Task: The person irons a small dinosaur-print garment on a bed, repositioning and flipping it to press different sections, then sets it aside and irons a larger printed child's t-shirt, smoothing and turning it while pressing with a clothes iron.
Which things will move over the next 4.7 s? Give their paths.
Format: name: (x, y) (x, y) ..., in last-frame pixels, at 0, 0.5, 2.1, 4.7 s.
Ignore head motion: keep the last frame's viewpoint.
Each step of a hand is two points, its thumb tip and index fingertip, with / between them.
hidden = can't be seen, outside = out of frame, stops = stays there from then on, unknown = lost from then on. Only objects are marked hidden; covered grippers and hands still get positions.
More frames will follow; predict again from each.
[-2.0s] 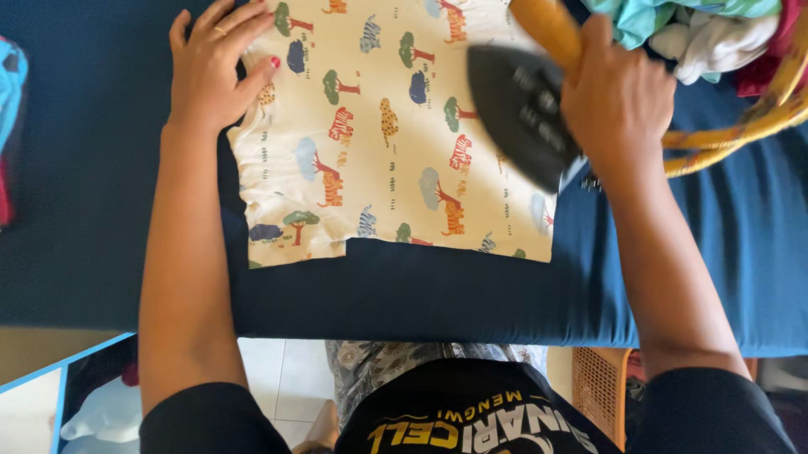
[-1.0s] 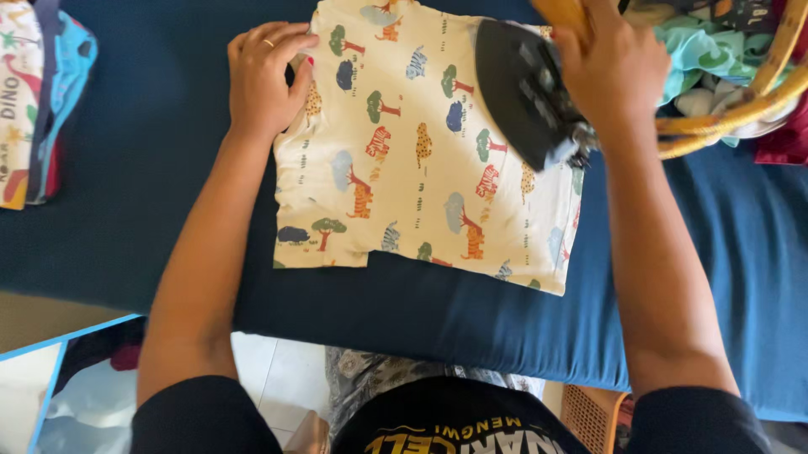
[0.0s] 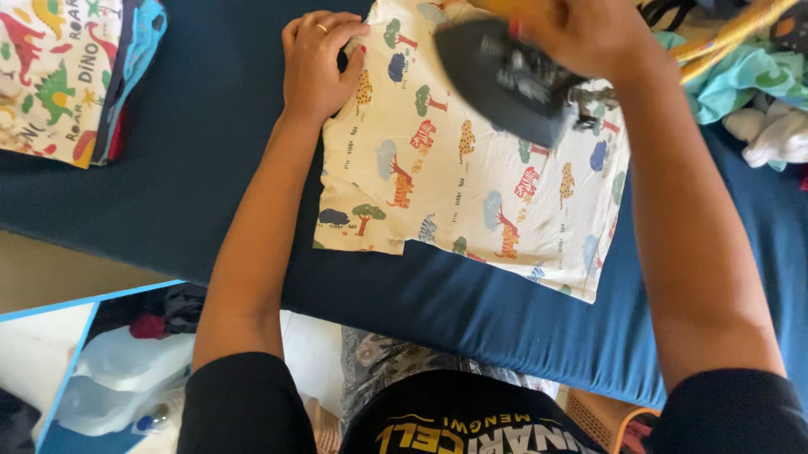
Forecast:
black clothes iron with wooden handle: (511, 69) (455, 64) (604, 116) (408, 186)
left hand: (359, 51)/(364, 28) (352, 40)/(339, 40) (343, 56)/(357, 45) (322, 61)/(309, 22)
right hand: (512, 44)/(511, 5) (449, 12)/outside (620, 82)/(638, 63) (380, 158)/(419, 127)

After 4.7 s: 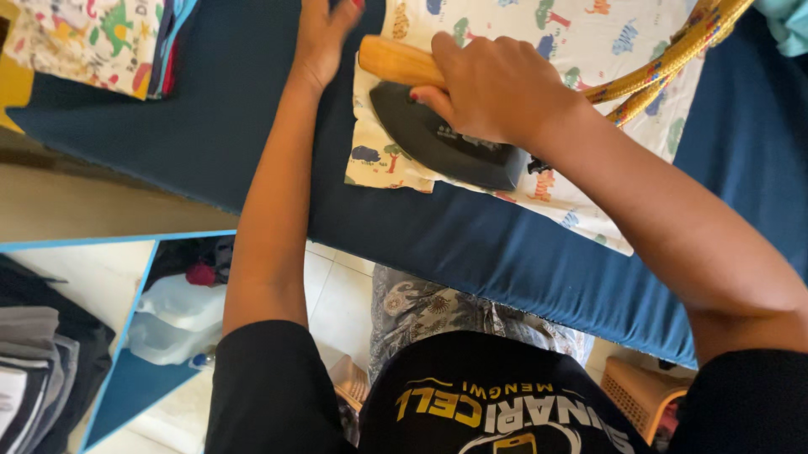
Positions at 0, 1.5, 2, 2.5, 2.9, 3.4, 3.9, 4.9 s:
black clothes iron with wooden handle: (444, 126) (657, 32) (600, 34) (534, 11) outside (499, 50) (453, 11) hidden
left hand: (363, 2)/outside (390, 15)/outside outside outside outside outside outside (392, 30)/outside
right hand: (417, 95)/(458, 63) outside outside outside outside (484, 17)/outside outside unknown

